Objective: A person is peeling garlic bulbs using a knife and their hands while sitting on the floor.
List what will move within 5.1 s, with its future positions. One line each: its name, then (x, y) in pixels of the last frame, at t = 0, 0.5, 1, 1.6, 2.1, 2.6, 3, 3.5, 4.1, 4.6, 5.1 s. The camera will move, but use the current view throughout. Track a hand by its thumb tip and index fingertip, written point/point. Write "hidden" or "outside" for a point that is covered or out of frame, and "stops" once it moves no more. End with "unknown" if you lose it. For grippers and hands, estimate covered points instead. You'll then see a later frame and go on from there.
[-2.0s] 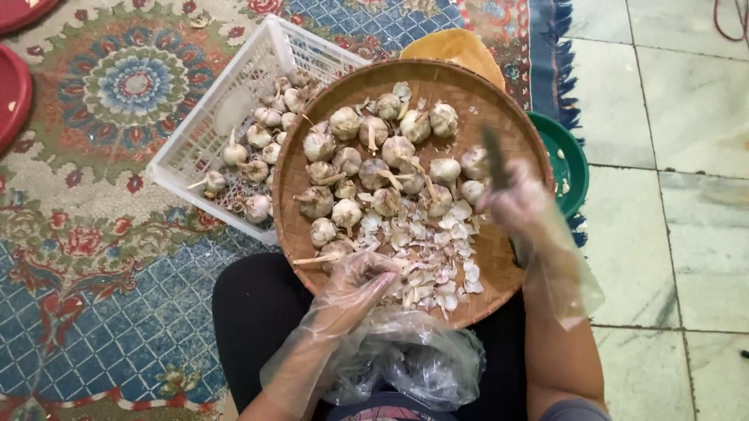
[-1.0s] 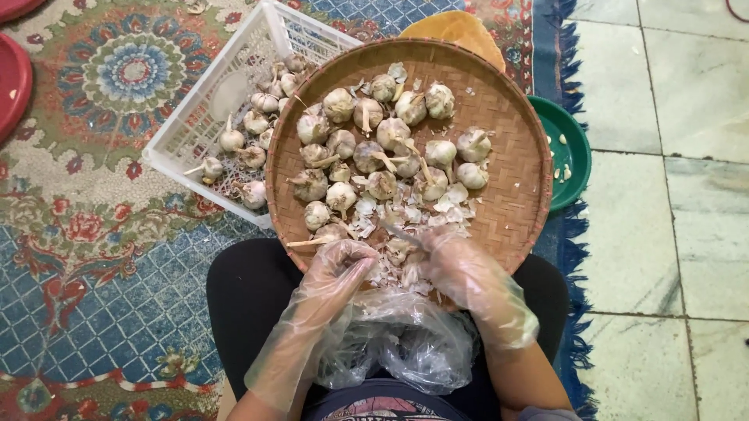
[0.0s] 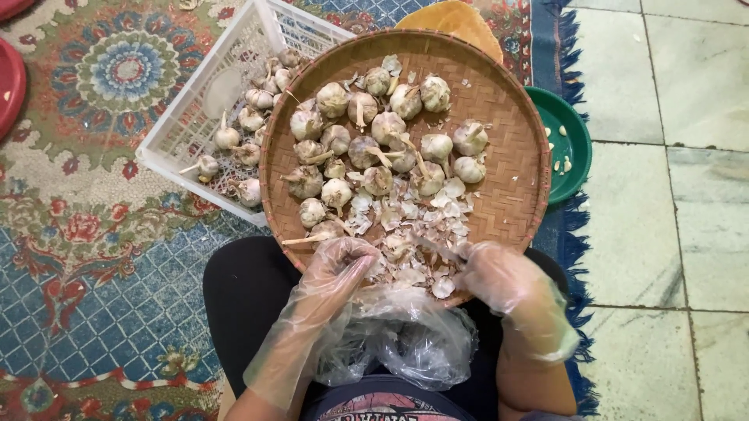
small kitchen knife: (445, 251) (429, 242) (467, 218) (458, 221) (478, 222) (431, 244) (470, 221) (441, 227) (463, 223) (467, 246) (442, 198)
single garlic clove: hidden hidden hidden hidden hidden hidden hidden hidden hidden (427, 250) (397, 236)
left hand: (375, 258)/(377, 249) (375, 260)/(377, 251) (368, 258)/(371, 251) (371, 257)/(374, 250) (390, 266)/(390, 255) (397, 303)/(394, 303) (390, 297)/(396, 296) (379, 275)/(375, 274) (396, 250)/(383, 246) (423, 261)/(422, 251) (391, 244)/(387, 225)
right hand: (464, 275)/(462, 263) (433, 258)/(435, 254) (470, 235)/(459, 224) (464, 245)/(455, 222) (471, 224)/(468, 217) (437, 272)/(432, 228) (479, 242)/(471, 228) (450, 232)/(455, 224) (450, 240)/(452, 230) (442, 262)/(442, 241) (449, 225)/(447, 205)

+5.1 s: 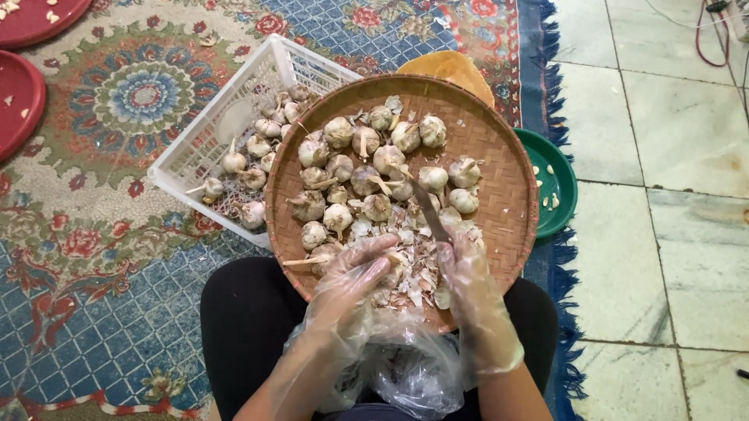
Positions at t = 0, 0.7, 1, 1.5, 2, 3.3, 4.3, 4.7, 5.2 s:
small kitchen knife: (435, 225) (434, 259) (435, 260) (437, 261) (438, 256) (433, 258) (419, 259) (411, 273) (437, 252)
single garlic clove: (393, 258) (417, 270) (420, 275) (421, 281) (423, 283) (428, 286) (415, 279) (411, 276) (406, 275)
left hand: (387, 266)/(384, 248) (410, 281)/(409, 265) (418, 285)/(416, 271) (415, 287)/(420, 275) (420, 296)/(424, 287) (422, 288)/(424, 293) (398, 269)/(411, 273) (409, 285)/(410, 272) (394, 294)/(398, 263)
right hand: (442, 250)/(440, 231) (423, 293)/(427, 231) (426, 294)/(424, 253) (424, 299)/(418, 266) (427, 293)/(419, 264) (420, 295)/(417, 262) (424, 287)/(419, 270) (404, 296)/(407, 282) (435, 283)/(429, 263)

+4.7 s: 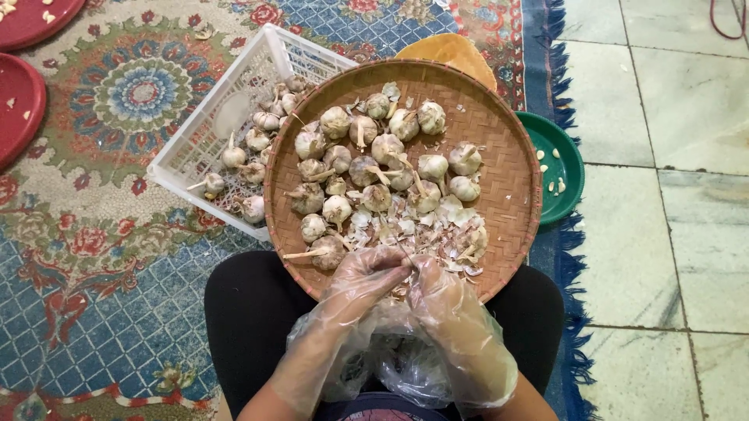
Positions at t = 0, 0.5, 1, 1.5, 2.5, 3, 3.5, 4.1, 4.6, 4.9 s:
small kitchen knife: (411, 264) (436, 243) (397, 252) (406, 257) (403, 258) (422, 247) (438, 242) (449, 248) (617, 204) (589, 205)
left hand: (408, 276)/(410, 263) (394, 286)/(397, 255) (393, 279)/(393, 256) (396, 273)/(389, 255) (403, 275)/(401, 260) (401, 272)/(405, 258) (393, 264)/(394, 260) (401, 270)/(400, 264) (359, 258)/(363, 249) (385, 259)/(389, 254)
right hand: (404, 287)/(408, 273) (435, 274)/(429, 254) (407, 299)/(404, 250) (402, 283)/(399, 256) (402, 280)/(408, 252) (414, 286)/(417, 263) (439, 274)/(434, 250) (430, 270)/(433, 254) (592, 208)/(603, 198) (559, 221)/(581, 217)

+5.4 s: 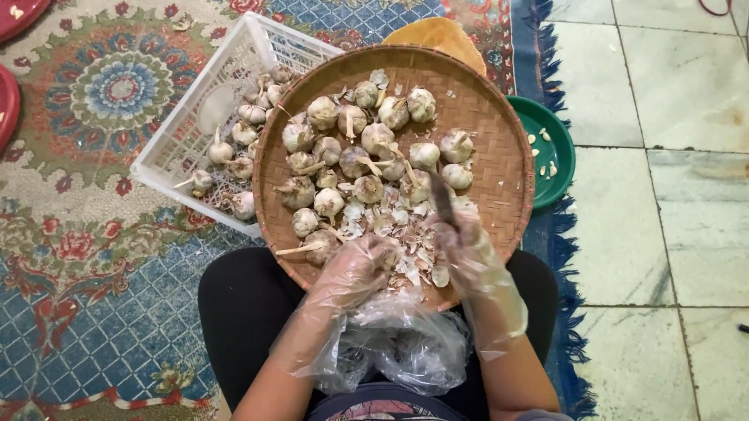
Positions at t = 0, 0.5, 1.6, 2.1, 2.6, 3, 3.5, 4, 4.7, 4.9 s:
small kitchen knife: (445, 210) (416, 229) (395, 224) (393, 228) (406, 230) (423, 230) (426, 234) (429, 239) (455, 221) (455, 222)
partly peeled garlic bulb: (384, 254) (390, 235) (385, 224) (389, 238) (385, 244) (388, 251) (400, 247) (395, 253) (379, 242) (388, 247)
left hand: (387, 272)/(395, 253) (389, 262)/(395, 228) (392, 244)/(394, 237) (399, 252)/(397, 237) (397, 259)/(404, 239) (400, 268)/(405, 247) (408, 257)/(405, 258) (409, 254)/(411, 260) (397, 239)/(397, 237) (397, 269)/(405, 249)
right hand: (445, 237)/(435, 220) (418, 254)/(413, 233) (412, 264)/(400, 222) (400, 266)/(398, 216) (404, 249)/(393, 233) (412, 246)/(410, 252) (407, 257)/(416, 238) (405, 249)/(407, 245) (425, 240)/(432, 232) (424, 245)/(431, 235)

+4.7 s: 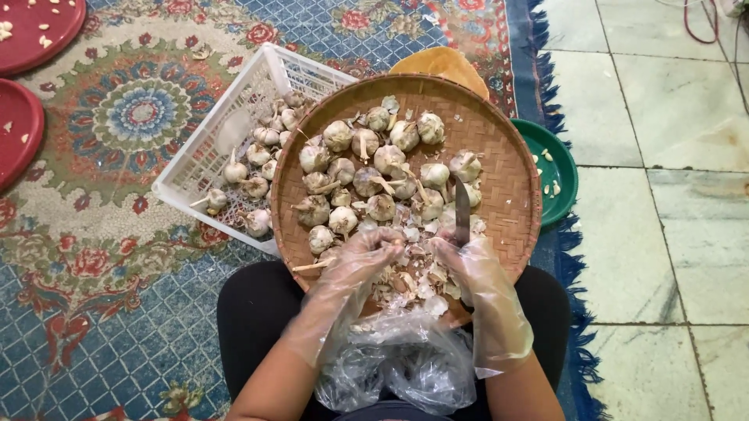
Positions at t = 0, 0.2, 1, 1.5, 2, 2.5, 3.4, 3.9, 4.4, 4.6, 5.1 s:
small kitchen knife: (462, 227) (462, 228) (458, 234) (411, 237) (397, 246) (404, 246) (405, 258) (402, 249) (413, 240) (413, 239) (405, 237)
partly peeled garlic bulb: (389, 248) (398, 253) (397, 248) (392, 238) (385, 245) (392, 251) (394, 256) (393, 253) (402, 244) stops
left hand: (407, 245)/(406, 243) (407, 274)/(415, 254) (405, 257)/(413, 245) (391, 235)/(385, 235) (386, 233)/(386, 238) (377, 228)/(383, 243) (391, 247)/(401, 259) (394, 246)/(394, 258) (380, 243)/(395, 234) (384, 257)/(399, 233) (412, 255)/(403, 228)
right hand: (433, 247)/(440, 238) (432, 251)/(439, 242) (444, 258)/(443, 243) (405, 253)/(402, 237) (392, 264)/(384, 233) (404, 267)/(392, 236) (426, 289)/(411, 239) (415, 279)/(400, 244) (414, 259)/(407, 246) (409, 261)/(396, 240) (403, 261)/(392, 238)

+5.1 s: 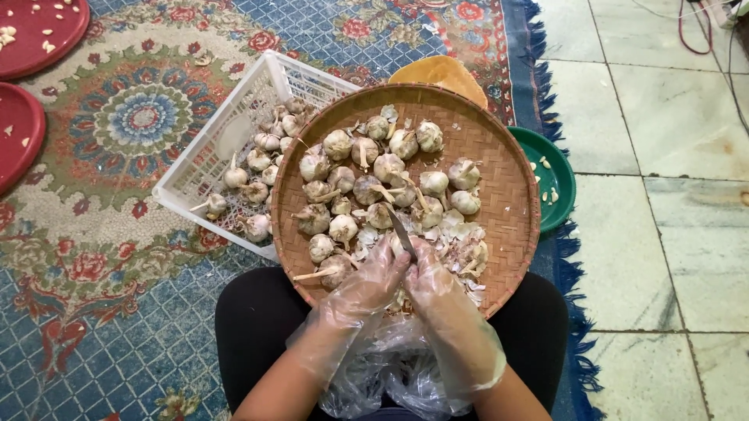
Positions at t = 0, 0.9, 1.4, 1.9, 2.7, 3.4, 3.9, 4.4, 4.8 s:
small kitchen knife: (406, 241) (406, 242) (451, 249) (541, 234) (510, 234) (403, 254) (404, 250) (453, 242) (443, 248)
left hand: (413, 259)/(403, 233) (406, 253)/(420, 252) (409, 246)/(421, 240) (396, 248)/(405, 237) (390, 252)/(402, 233) (408, 276)/(406, 238) (416, 269)/(412, 239) (397, 249)/(403, 231) (404, 261)/(409, 245)
right hand: (404, 265)/(393, 242) (407, 263)/(401, 244) (433, 261)/(433, 238) (516, 251)/(510, 243) (491, 252)/(507, 231) (411, 279)/(396, 245) (411, 264)/(384, 257) (454, 260)/(445, 244) (432, 271)/(426, 239)

